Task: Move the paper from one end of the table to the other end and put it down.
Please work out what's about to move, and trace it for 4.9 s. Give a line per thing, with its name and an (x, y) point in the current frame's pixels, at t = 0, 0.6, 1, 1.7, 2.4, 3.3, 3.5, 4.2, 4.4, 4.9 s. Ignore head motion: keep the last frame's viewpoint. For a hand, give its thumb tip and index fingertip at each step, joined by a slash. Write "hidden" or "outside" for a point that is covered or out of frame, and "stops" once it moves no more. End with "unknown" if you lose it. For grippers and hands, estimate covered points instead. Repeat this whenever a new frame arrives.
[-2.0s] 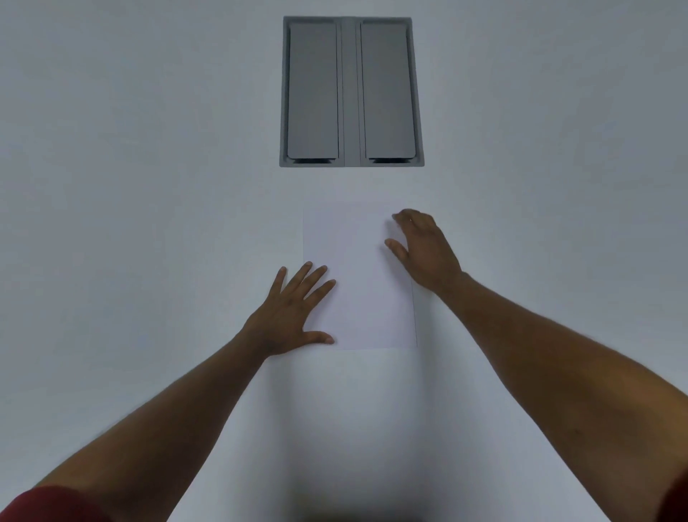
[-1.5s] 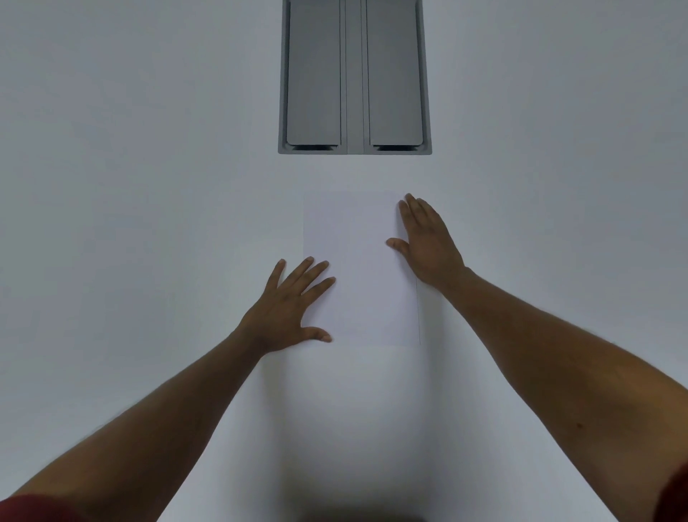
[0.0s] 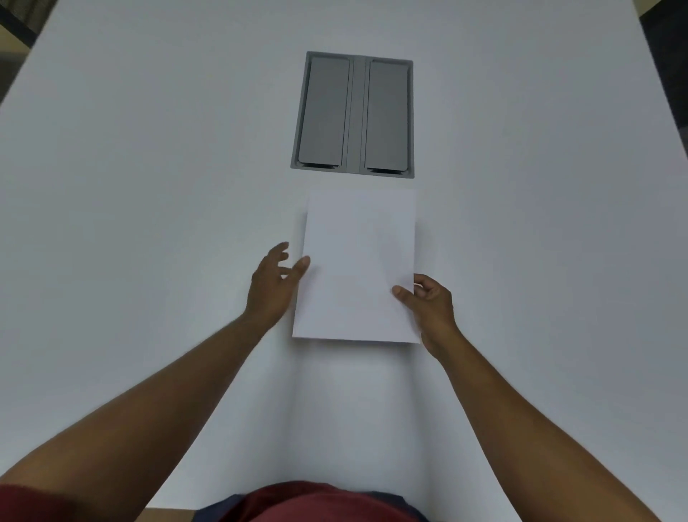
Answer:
white sheet of paper: (358, 266) (379, 332) (449, 422) outside outside outside outside outside outside outside
left hand: (306, 257)/(287, 244) (338, 273)/(343, 267) (427, 348)/(433, 347) outside outside outside outside outside outside outside
right hand: (392, 291)/(397, 280) (421, 388)/(429, 366) (489, 517)/(498, 496) outside outside outside outside outside outside outside

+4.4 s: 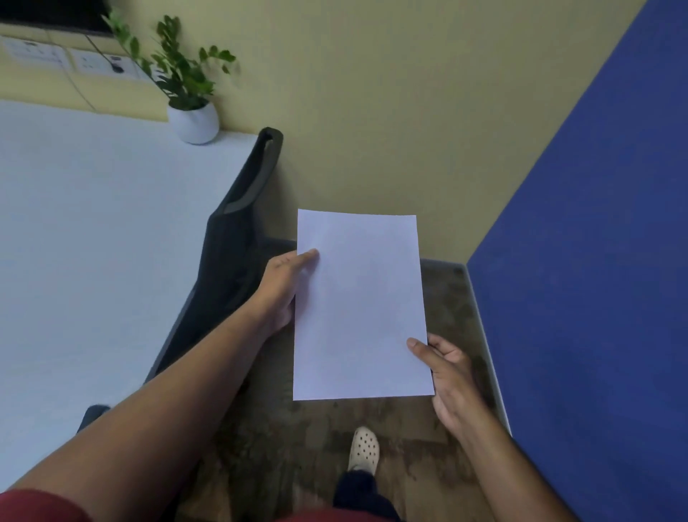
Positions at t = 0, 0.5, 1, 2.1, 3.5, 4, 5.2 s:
white sheet of paper: (360, 305) (316, 191) (233, 120) (146, 153) (164, 214) (152, 214) (147, 211)
left hand: (316, 255)/(326, 264) (267, 163)/(273, 168) (180, 103)/(187, 111) (123, 171)/(107, 172) (171, 223)/(149, 235) (174, 230)/(140, 235) (176, 231)/(132, 238)
right hand: (408, 344)/(408, 338) (360, 208)/(359, 203) (277, 130)/(278, 126) (184, 150)/(181, 151) (203, 203)/(192, 200) (201, 208)/(177, 206) (194, 204)/(172, 202)

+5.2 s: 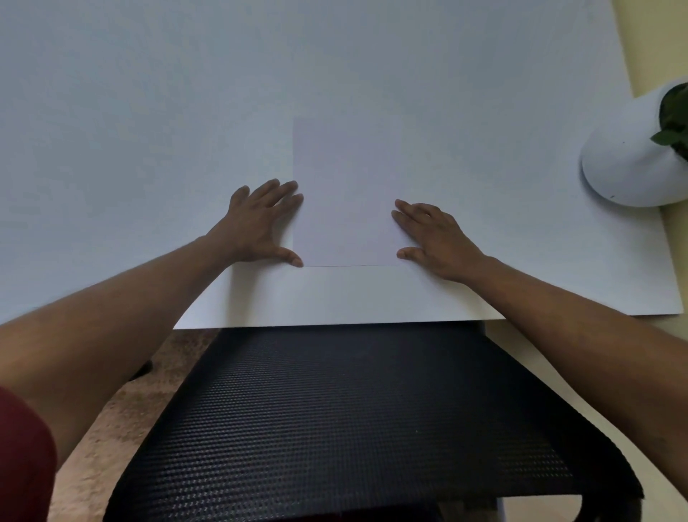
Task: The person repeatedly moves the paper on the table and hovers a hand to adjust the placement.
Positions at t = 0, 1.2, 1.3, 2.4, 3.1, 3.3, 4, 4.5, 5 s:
left hand: (306, 263)/(298, 194) (313, 194)/(286, 110) (309, 178)/(270, 83) unknown
right hand: (400, 250)/(398, 210) (383, 186)/(399, 132) (370, 162)/(397, 96) unknown

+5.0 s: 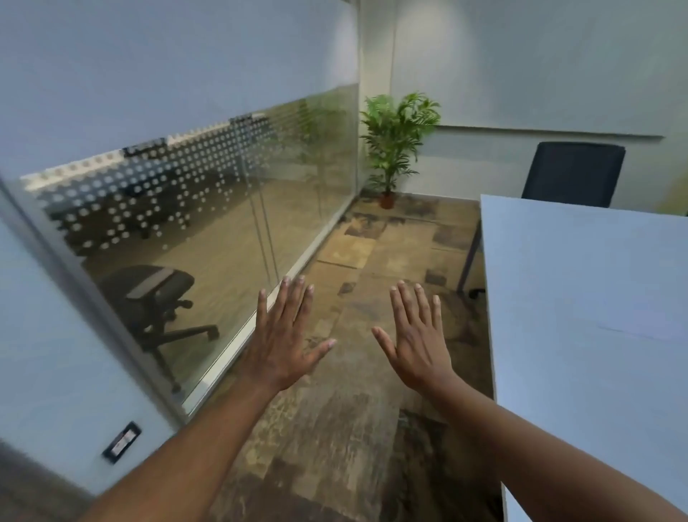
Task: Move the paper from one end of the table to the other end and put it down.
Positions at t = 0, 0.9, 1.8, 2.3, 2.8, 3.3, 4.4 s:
left hand: (331, 341)/(307, 288) (461, 240)/(468, 214) (589, 261)/(618, 246) (601, 287)/(635, 287) (594, 297)/(622, 303) (591, 298)/(620, 302) (627, 282)/(638, 284)
right hand: (377, 326)/(395, 288) (492, 249)/(523, 239) (616, 268)/(657, 276) (632, 300)/(669, 311) (667, 321)/outside (671, 331)/outside (659, 315)/(666, 318)

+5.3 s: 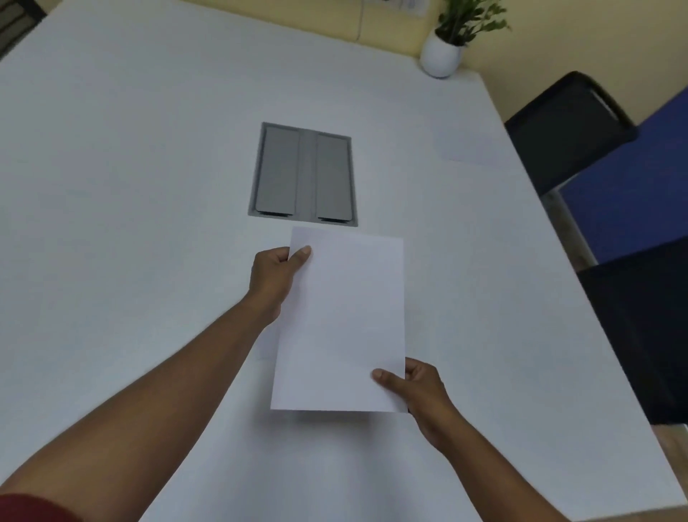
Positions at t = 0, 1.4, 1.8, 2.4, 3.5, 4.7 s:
white sheet of paper: (343, 319) outside outside outside outside (577, 326)
left hand: (309, 248)/(306, 270) outside outside outside outside (624, 371)/(613, 370)
right hand: (373, 374)/(373, 364) outside outside outside outside (614, 306)/(597, 295)

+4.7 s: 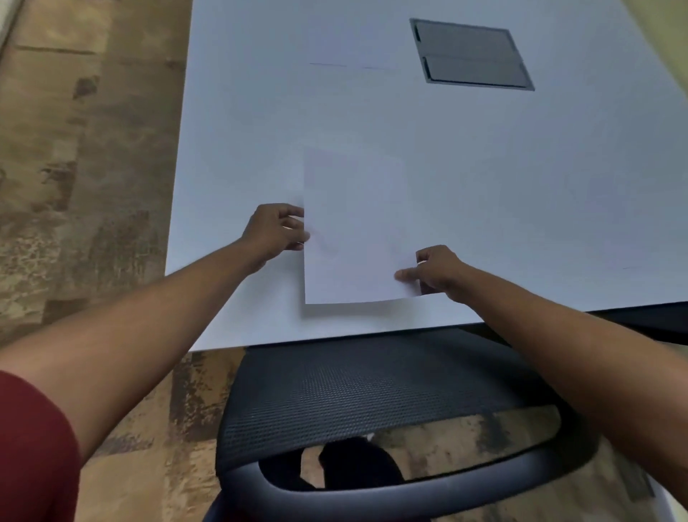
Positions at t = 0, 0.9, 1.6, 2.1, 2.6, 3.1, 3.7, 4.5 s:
white sheet of paper: (358, 228) (342, 243) (344, 221) stops
left hand: (305, 241)/(304, 220) (318, 272)/(306, 248) (319, 268)/(310, 225) (319, 267)/(310, 225) (319, 264)/(310, 225) (316, 273)/(306, 230) (316, 274)/(306, 231) (318, 241)/(306, 202)
right hand: (396, 279)/(410, 276) (384, 284)/(392, 266) (379, 269)/(377, 241) (380, 268)/(378, 239) (380, 269)/(379, 241) (380, 270)/(380, 239) (380, 269)/(380, 238) (391, 234)/(394, 207)

